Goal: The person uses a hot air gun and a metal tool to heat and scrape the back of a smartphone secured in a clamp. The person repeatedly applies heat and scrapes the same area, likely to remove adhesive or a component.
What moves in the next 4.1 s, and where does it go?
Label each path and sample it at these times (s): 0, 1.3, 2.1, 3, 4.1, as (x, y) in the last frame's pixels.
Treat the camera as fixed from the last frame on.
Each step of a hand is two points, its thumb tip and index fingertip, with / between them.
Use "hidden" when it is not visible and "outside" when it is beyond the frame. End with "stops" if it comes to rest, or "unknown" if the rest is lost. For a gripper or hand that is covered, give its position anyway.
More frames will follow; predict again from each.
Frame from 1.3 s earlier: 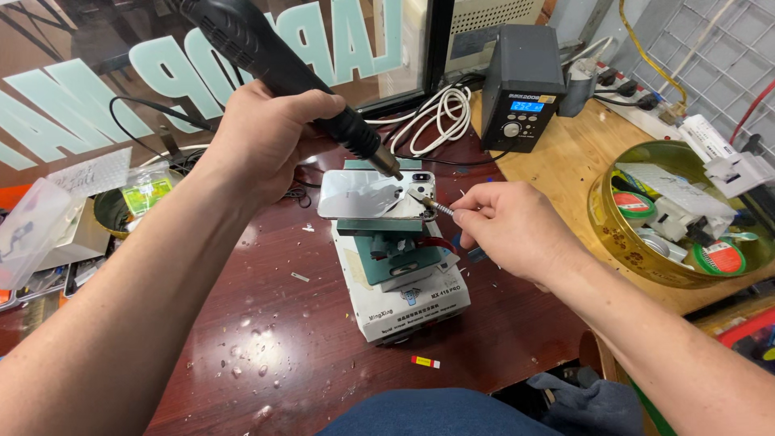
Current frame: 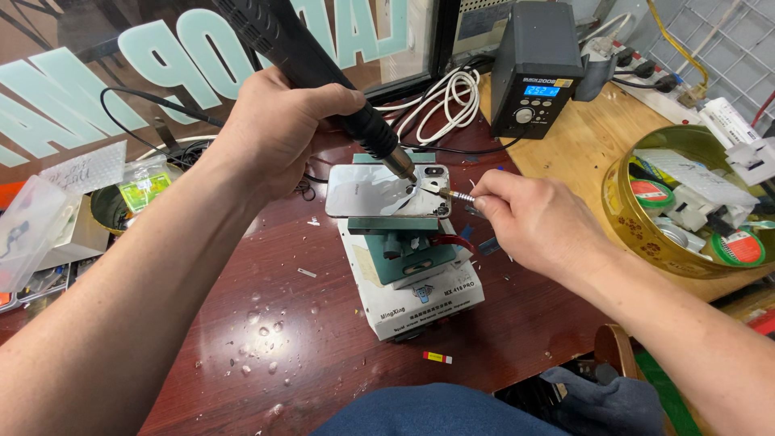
black hot air gun: (317, 75) (294, 72) (300, 75) (231, 109) (327, 72)
left hand: (353, 97)/(347, 90) (342, 105)/(331, 94) (351, 104)/(337, 89) (281, 137)/(268, 119) (372, 100)/(362, 86)
right hand: (480, 198)/(479, 192) (486, 208)/(490, 204) (475, 216)/(485, 226) (478, 214)/(492, 229) (477, 214)/(489, 231)

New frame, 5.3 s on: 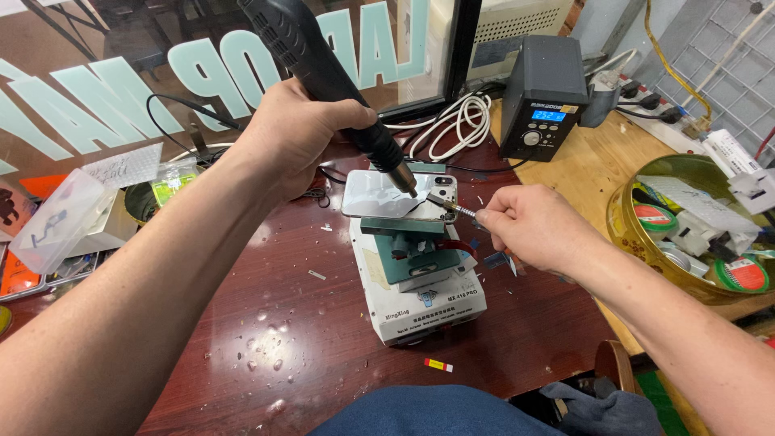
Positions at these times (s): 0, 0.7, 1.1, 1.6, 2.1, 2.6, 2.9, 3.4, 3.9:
black hot air gun: (329, 85) (267, 102) (276, 99) (282, 101) (290, 103) (293, 100) (301, 97) (296, 100) (291, 100)
metal scraping tool: (472, 214) (489, 202) (455, 228) stops
left hand: (367, 114)/(354, 102) (311, 134)/(302, 123) (320, 126)/(314, 119) (326, 126)/(322, 119) (331, 128)/(329, 120) (335, 128)/(331, 117) (343, 127)/(337, 120) (341, 129)/(332, 117) (334, 133)/(323, 121)
right hand: (481, 216)/(493, 234) (497, 208)/(509, 213) (462, 230)/(480, 239) (457, 233)/(476, 246) stops

